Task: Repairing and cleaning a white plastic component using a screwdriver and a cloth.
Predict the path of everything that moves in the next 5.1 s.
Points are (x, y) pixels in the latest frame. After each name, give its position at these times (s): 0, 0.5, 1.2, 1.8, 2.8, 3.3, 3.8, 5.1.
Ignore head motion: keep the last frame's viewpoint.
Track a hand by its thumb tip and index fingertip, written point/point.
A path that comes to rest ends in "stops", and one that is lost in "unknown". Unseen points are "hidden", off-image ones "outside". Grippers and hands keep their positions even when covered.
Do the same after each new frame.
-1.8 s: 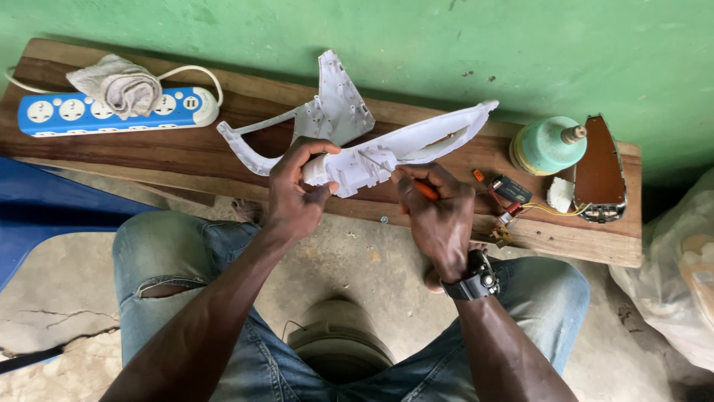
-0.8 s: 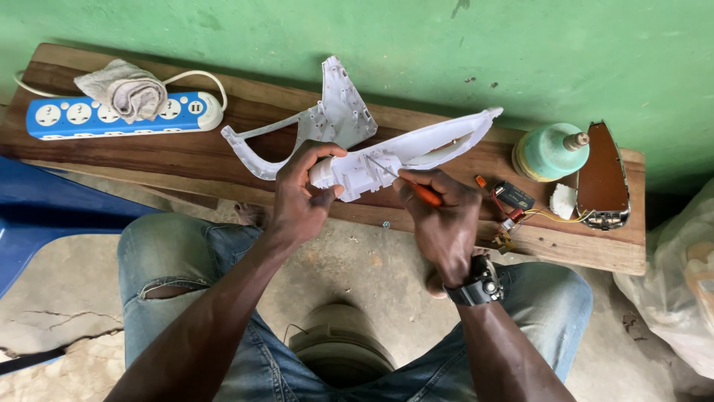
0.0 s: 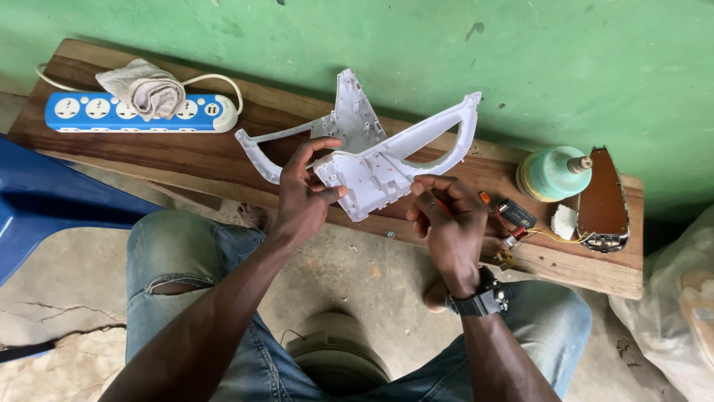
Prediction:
white plastic casing half with orange stripe: (390, 160) (392, 164) (392, 166) (395, 164) (395, 222) (336, 208) (370, 173) (373, 175)
orange-handled screwdriver: (424, 191) (410, 197) (408, 194) (417, 189) (480, 196) (390, 213) (439, 195) (444, 195)
left hand: (348, 191)/(339, 142) (350, 193)/(343, 146) (353, 196)/(348, 150) (357, 195)/(356, 151) (338, 200)/(356, 180) (294, 164)/(277, 141) (310, 182)/(301, 153) (310, 174)/(307, 147)
right hand: (418, 188)/(417, 181) (398, 196)/(401, 184) (397, 194)/(402, 180) (407, 185)/(414, 171) (487, 173)/(467, 175) (397, 217)/(388, 223) (416, 211)/(423, 177) (415, 215)/(427, 174)

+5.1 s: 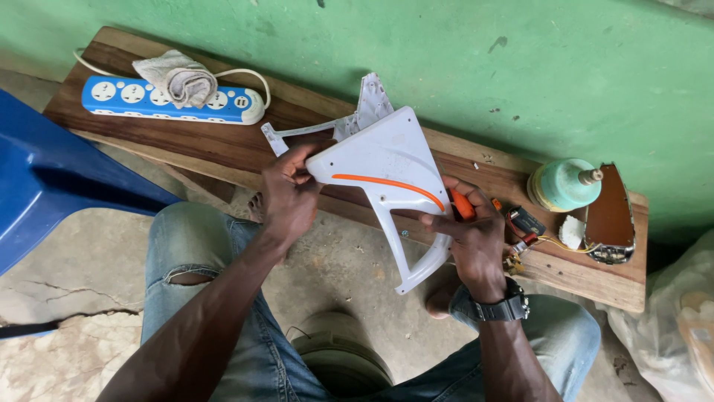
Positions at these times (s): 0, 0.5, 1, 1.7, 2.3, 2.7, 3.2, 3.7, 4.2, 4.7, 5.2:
white plastic casing half with orange stripe: (390, 179) (403, 179) (429, 153) (339, 135) (239, 101) (248, 102) (310, 124) (330, 120) (305, 101) (159, 89) (119, 85)
orange-handled screwdriver: (460, 203) (469, 204) (479, 208) (404, 208) (485, 192) (480, 196) (458, 208) (426, 201) (429, 196) (418, 196) (418, 196)
grey cleaning cloth: (178, 79) (178, 79) (178, 79) (178, 79) (178, 79) (178, 79) (178, 79) (178, 79) (178, 79) (186, 94) (194, 107)
left hand: (328, 174)/(328, 147) (333, 175)/(341, 141) (380, 206)/(384, 191) (344, 166)/(341, 144) (233, 114)/(244, 109) (230, 112)/(251, 118) (292, 117)/(280, 101) (305, 123)/(294, 97) (268, 105)/(273, 100) (161, 133)/(161, 119) (119, 137)/(125, 121)
right hand: (429, 222)/(443, 182) (439, 225)/(453, 186) (437, 209)/(469, 187) (364, 233)/(389, 199) (465, 200)/(475, 173) (461, 198)/(470, 179) (453, 215)/(469, 189) (420, 206)/(430, 197) (421, 210)/(440, 188) (330, 180)/(332, 171) (202, 113)/(198, 91)

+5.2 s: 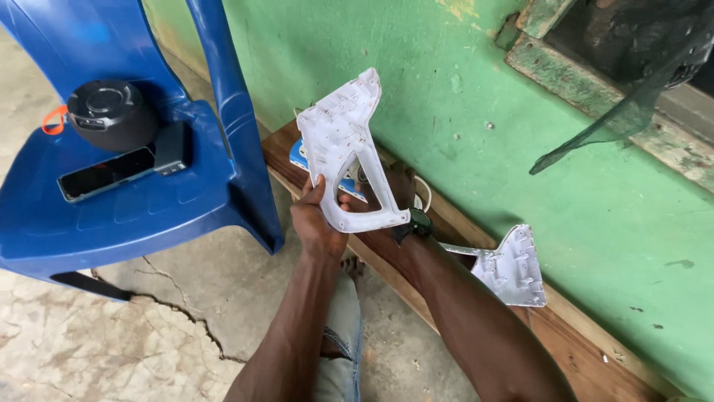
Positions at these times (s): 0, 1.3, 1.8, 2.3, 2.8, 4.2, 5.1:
white plastic casing half with orange stripe: (340, 143) (541, 283) (581, 359) (613, 376) (600, 339) (537, 278) (511, 265)
grey cleaning cloth: (366, 173) outside (565, 389) (569, 394) (542, 365) (476, 376) (489, 385)
left hand: (318, 178)/(324, 166) (498, 267)/(505, 301) (553, 383)/(542, 355) (582, 389)/(574, 361) (555, 357)/(558, 333) (504, 276)/(509, 282) (477, 250)/(489, 279)
right hand: (378, 186)/(387, 170) outside/(596, 400) (584, 390)/(613, 382) (587, 393)/(599, 386) (581, 377)/(582, 361) (490, 397)/(493, 369) (499, 386)/(511, 365)

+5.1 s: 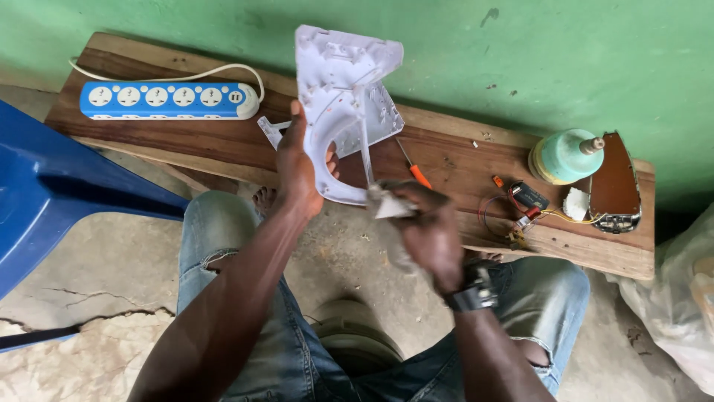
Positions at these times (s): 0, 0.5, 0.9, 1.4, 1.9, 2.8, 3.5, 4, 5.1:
white plastic casing half with orange stripe: (335, 103) (367, 108) (335, 99) (402, 142) (391, 134) (413, 161) (388, 143) (396, 143) (410, 163)
grey cleaning cloth: (390, 218) (363, 220) (426, 208) (441, 196) (411, 199) (473, 165) (433, 239) (428, 213) (473, 195)
left hand: (292, 108)/(330, 130) (337, 119)/(342, 149) (281, 104)/(322, 131) (358, 127)/(378, 162) (350, 129)/(362, 166) (375, 150)/(385, 181) (345, 134)/(362, 168) (359, 143)/(372, 169) (375, 153)/(381, 178)
right hand: (389, 214)/(389, 190) (360, 223)/(353, 199) (427, 183)/(424, 168) (457, 165)/(449, 166) (420, 173)/(425, 155) (469, 183)/(472, 154) (411, 230)/(412, 202) (431, 189)/(434, 168) (483, 186)/(485, 172)

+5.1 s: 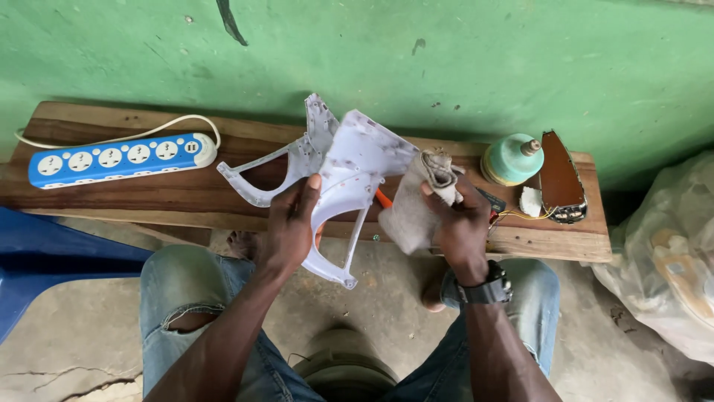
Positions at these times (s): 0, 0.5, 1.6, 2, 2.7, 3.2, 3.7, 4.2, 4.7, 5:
white plastic casing half with orange stripe: (351, 182) (365, 208) (358, 192) (367, 206) (373, 203) (347, 184) (365, 193) (345, 176) (363, 177) (372, 171)
grey cleaning cloth: (418, 201) (387, 196) (428, 201) (387, 201) (407, 217) (423, 208) (387, 212) (414, 216) (372, 217) (374, 199)
left hand: (314, 178)/(328, 201) (354, 213)/(352, 211) (332, 186)/(341, 194) (355, 216)/(354, 211) (358, 201)/(355, 198) (311, 182)/(323, 198) (344, 206)/(343, 217) (307, 181)/(320, 203) (351, 203)/(348, 200) (353, 196)/(352, 195)
right hand: (425, 191)/(425, 177) (391, 212)/(388, 173) (430, 193)/(434, 163) (392, 209)/(396, 184) (410, 210)/(401, 179) (426, 196)/(429, 177) (397, 195)/(398, 189) (415, 207)/(401, 193) (377, 207)/(376, 188) (384, 203)/(379, 175)

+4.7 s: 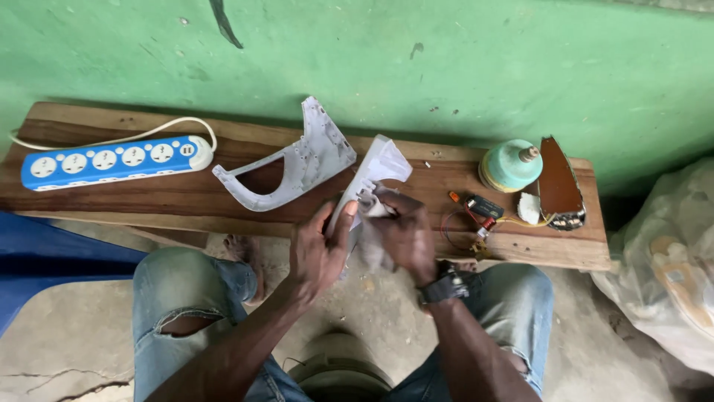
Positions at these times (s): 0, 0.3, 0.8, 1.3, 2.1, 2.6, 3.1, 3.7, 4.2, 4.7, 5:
white plastic casing half with orange stripe: (366, 184) (375, 178) (354, 185) (370, 170) (355, 187) (361, 194) (365, 201) (351, 192) (280, 154) (296, 146) (342, 168)
grey cleaning cloth: (375, 223) (377, 206) (408, 222) (367, 234) (397, 207) (434, 185) (415, 193) (403, 232) (324, 283) (350, 266) (330, 243)
left hand: (354, 210)/(351, 207) (356, 203)/(355, 202) (327, 186)/(335, 208) (343, 200)/(343, 211) (331, 185)/(343, 197) (340, 193)/(343, 209) (344, 203)/(345, 218) (276, 163)/(321, 200) (316, 197)/(320, 171) (315, 189)/(334, 181) (341, 205)/(348, 192)
right hand: (380, 214)/(379, 195) (387, 209)/(382, 182) (414, 188)/(402, 190) (368, 210)/(358, 203) (414, 192)/(417, 177) (431, 186)/(442, 163) (418, 189)/(420, 170) (427, 182)/(412, 182) (352, 224)/(330, 227) (329, 247)/(333, 239) (333, 253)/(327, 228)

